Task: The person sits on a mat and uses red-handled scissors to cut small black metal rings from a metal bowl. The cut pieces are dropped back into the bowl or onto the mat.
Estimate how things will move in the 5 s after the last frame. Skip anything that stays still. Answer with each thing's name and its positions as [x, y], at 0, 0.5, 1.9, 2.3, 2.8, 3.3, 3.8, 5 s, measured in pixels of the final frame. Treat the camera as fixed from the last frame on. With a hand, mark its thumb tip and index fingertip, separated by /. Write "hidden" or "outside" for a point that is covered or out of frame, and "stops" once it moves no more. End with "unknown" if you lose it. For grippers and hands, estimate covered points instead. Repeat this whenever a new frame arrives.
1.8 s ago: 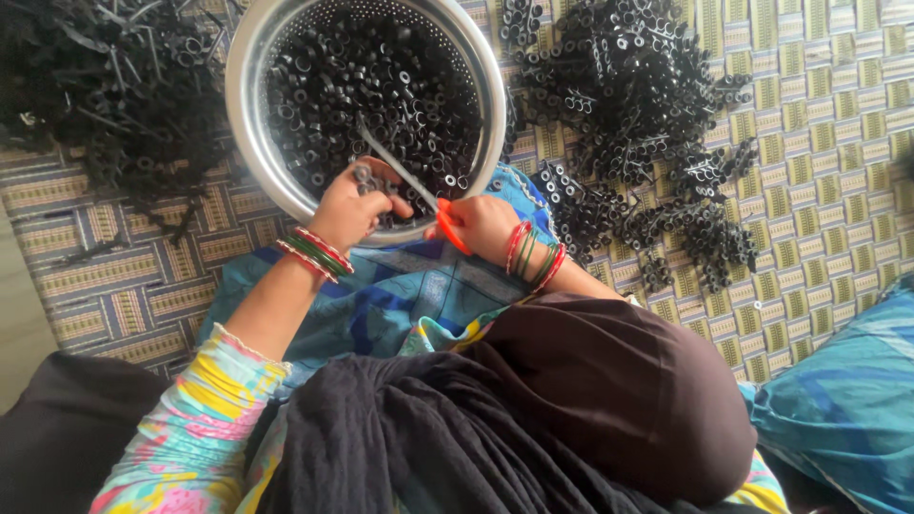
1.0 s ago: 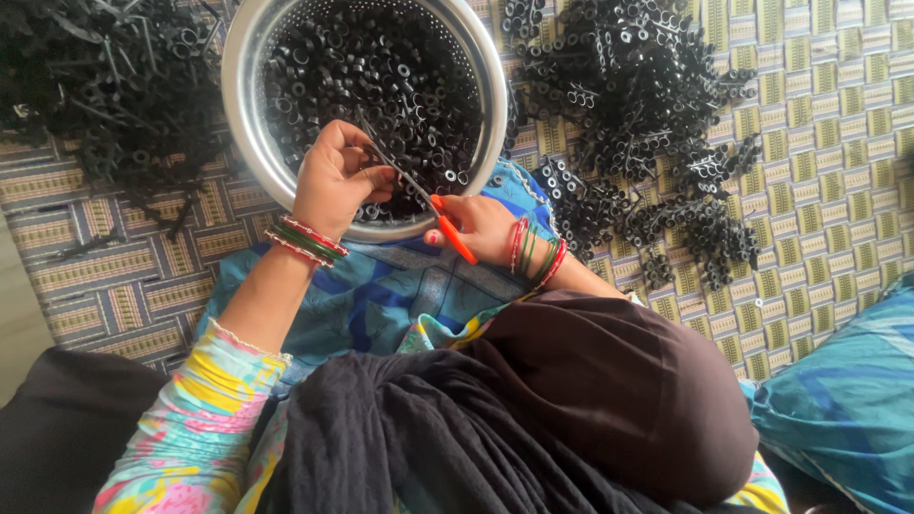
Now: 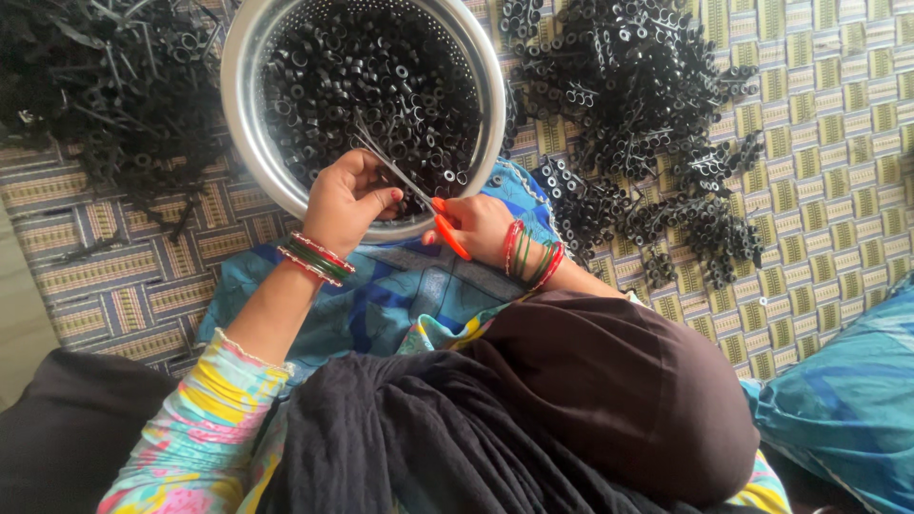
red-handled scissors: [427, 201] [438, 183] [422, 199] [421, 202] [420, 205] [426, 193] [421, 205] [418, 202]
cluster of black rings: hidden hidden [360, 158] [361, 162] [367, 182] [355, 178] [377, 170] [388, 190]
left hand: [401, 186]/[398, 168] [345, 164]/[338, 143] [383, 166]/[370, 147] [392, 175]/[380, 158] [396, 193]/[390, 174] [380, 186]/[384, 178] [390, 169]/[381, 164] [396, 201]/[389, 193]
right hand: [423, 239]/[450, 229] [428, 217]/[449, 228] [425, 239]/[441, 214] [425, 226]/[444, 225] [425, 229]/[433, 217] [427, 220]/[446, 234] [423, 244]/[445, 232] [420, 240]/[440, 235]

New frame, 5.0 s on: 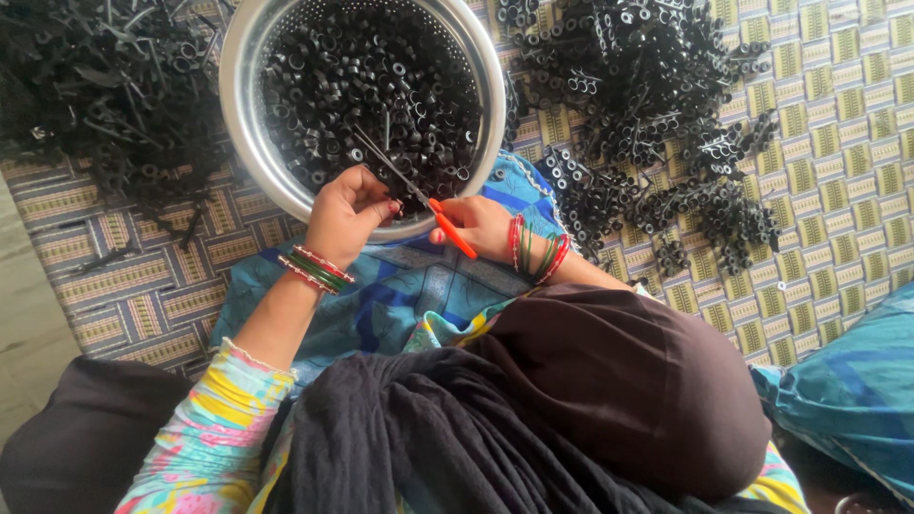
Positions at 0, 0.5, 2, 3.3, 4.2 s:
red-handled scissors: [423, 198] [437, 167] [430, 195] [431, 202] [445, 170]
left hand: [400, 199]/[392, 192] [193, 70]/[234, 73] [404, 172]/[393, 156] [395, 163]/[383, 159] [184, 76]/[224, 69]
right hand: [426, 237]/[446, 231] [443, 205]/[446, 224] [437, 223]/[453, 221] [438, 240]/[458, 229] [441, 209]/[446, 220]

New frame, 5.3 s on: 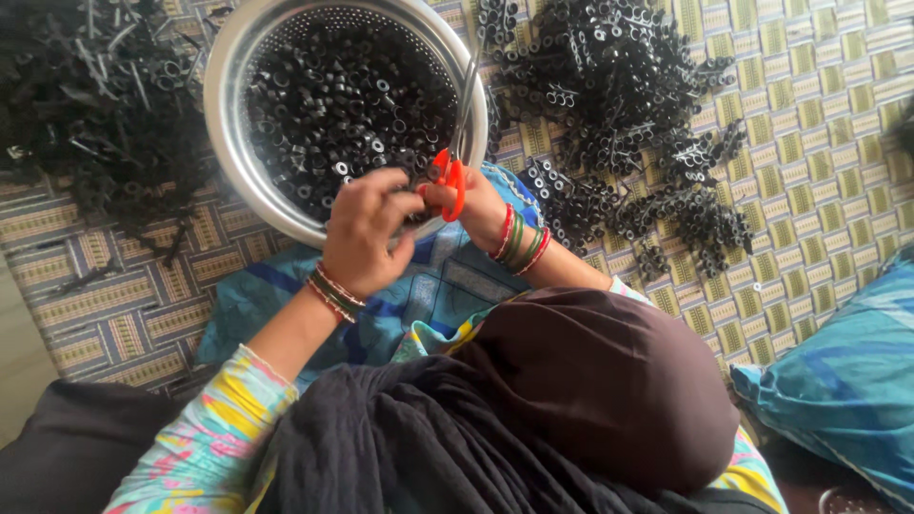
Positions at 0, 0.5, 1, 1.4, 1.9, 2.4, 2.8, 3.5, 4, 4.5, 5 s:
red-handled scissors: [458, 137] [422, 184] [413, 204] [413, 206] [414, 209] [419, 204] [413, 216] [414, 210] [413, 208] [450, 168] [465, 167]
cluster of black rings: [417, 188] [361, 157] [357, 180] [369, 192] [371, 200] [355, 151] [363, 177] [385, 197] [386, 204] hidden hidden
left hand: [409, 228]/[409, 201] [380, 173]/[380, 162] [389, 181]/[380, 163] [393, 199]/[386, 180] [392, 213]/[395, 197] [363, 166]/[356, 157] [374, 175]/[361, 170] [396, 196]/[389, 182] [396, 211]/[391, 199] [387, 171]/[379, 146] [340, 99]/[353, 66]
right hand: [417, 182]/[416, 181] [415, 221]/[434, 221] [418, 236]/[438, 225] [416, 240]/[437, 228] [417, 236]/[439, 233] [420, 242]/[441, 237] [418, 252]/[441, 239] [417, 248]/[434, 238] [414, 235]/[428, 237] [441, 188]/[440, 217] [459, 182]/[450, 217]

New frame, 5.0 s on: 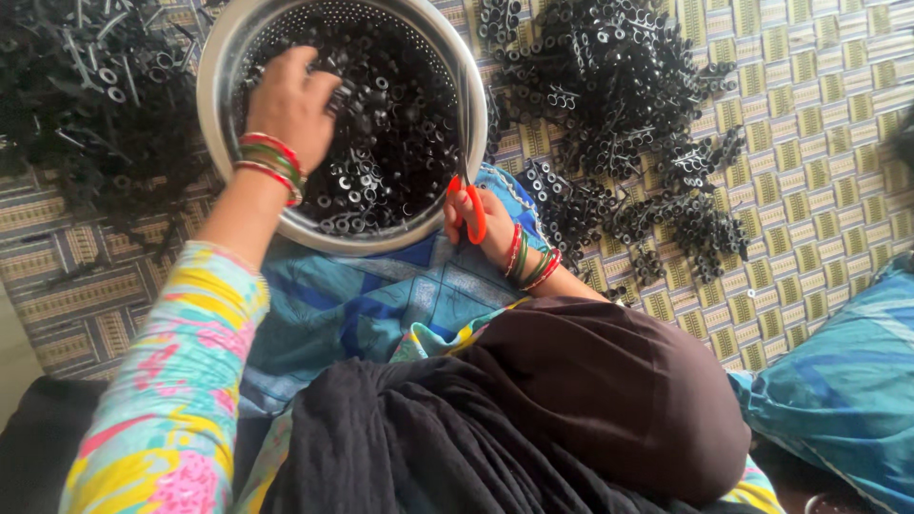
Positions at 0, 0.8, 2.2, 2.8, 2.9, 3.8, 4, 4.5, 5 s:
red-handled scissors: [463, 167] [487, 157] [449, 157] [449, 204] [448, 207] [445, 203] [447, 197] [439, 210] [435, 204]
cluster of black rings: hidden hidden [375, 192] [381, 194] [379, 191] [389, 199] [368, 194] [380, 181] [400, 193]
left hand: [337, 95]/[351, 62] [401, 125]/[393, 96] [404, 177]/[401, 171] [422, 186]/[412, 165] [418, 186]/[407, 163] [422, 205]/[426, 184] [401, 186]/[407, 174] [398, 169]/[389, 165] [414, 182]/[404, 177]
right hand: [456, 183]/[446, 217] [443, 187]/[440, 152] [417, 198]/[426, 207] [447, 248]/[486, 231] [448, 247]/[489, 239] [443, 242]/[473, 235] [440, 229]/[477, 245] [439, 247]/[461, 238] [432, 235]/[458, 249]

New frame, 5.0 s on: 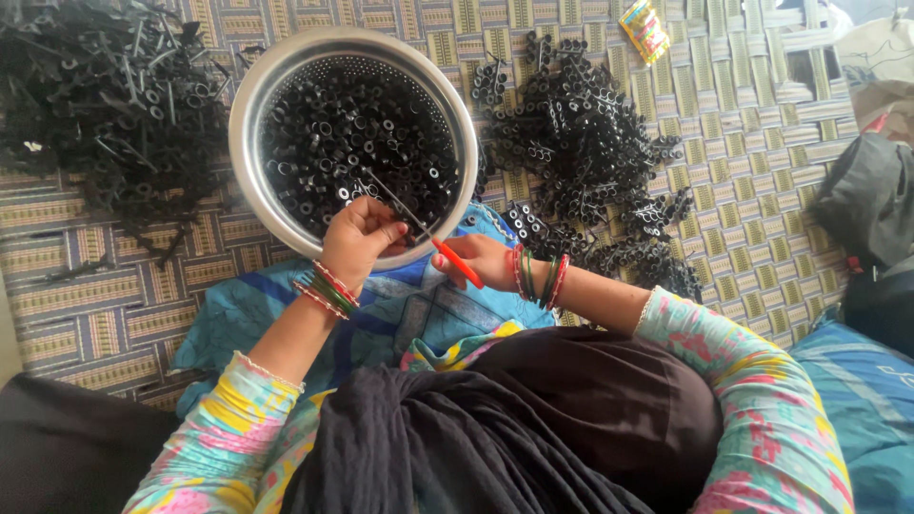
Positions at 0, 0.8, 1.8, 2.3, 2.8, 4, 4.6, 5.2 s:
red-handled scissors: [427, 233] [438, 216] [436, 183] [421, 224] [423, 228] [439, 209] [429, 236] [428, 232]
cluster of black rings: hidden hidden [411, 217] [341, 172] [366, 201] [373, 200] [377, 200] [392, 215]
left hand: [411, 209]/[403, 204] [363, 183]/[357, 179] [435, 211]/[430, 198] [369, 166]/[361, 150] [400, 195]/[389, 181] [387, 198]/[388, 177] [399, 192]/[392, 186] [409, 207]/[402, 201]
right hand: [424, 258]/[446, 276] [428, 247]/[453, 267] [420, 236]/[421, 223] [419, 253]/[442, 253] [421, 267]/[449, 258] [425, 226]/[442, 257] [425, 268]/[454, 271] [420, 253]/[440, 275]

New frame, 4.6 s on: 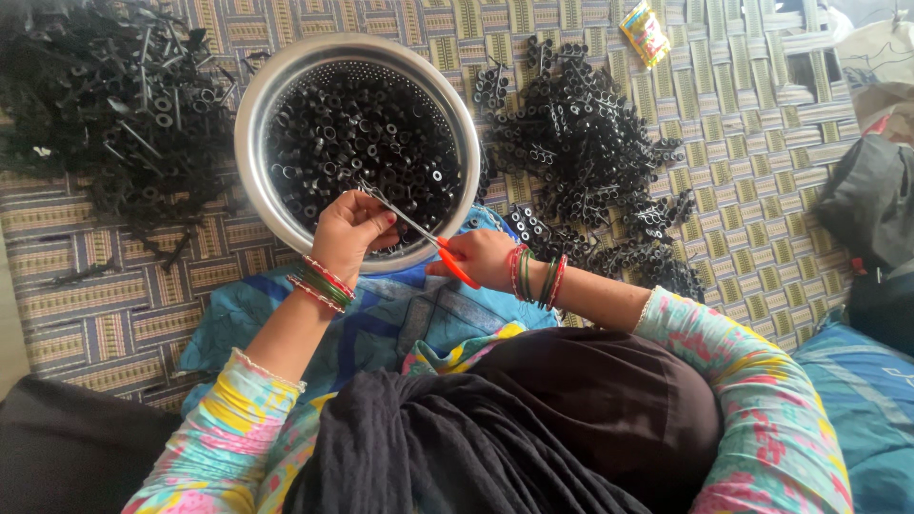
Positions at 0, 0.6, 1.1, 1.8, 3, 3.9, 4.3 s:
red-handled scissors: [431, 238] [430, 235] [427, 240] [433, 232] [439, 216] [441, 215] [428, 228]
cluster of black rings: [380, 203] [395, 218] [391, 225] hidden hidden hidden hidden
cluster of black rings: hidden hidden hidden hidden [371, 169] [352, 163] [381, 206]
left hand: [402, 195]/[394, 189] [412, 210]/[405, 204] [410, 223]/[408, 210] [400, 229]/[403, 208] [374, 148]/[380, 142] [383, 157]/[372, 145] [411, 200]/[398, 181]
right hand: [428, 270]/[456, 274] [423, 255]/[443, 277] [421, 261]/[436, 283] [428, 261]/[451, 280] [430, 237]/[443, 263] [432, 247]/[455, 257] [429, 267]/[459, 252]

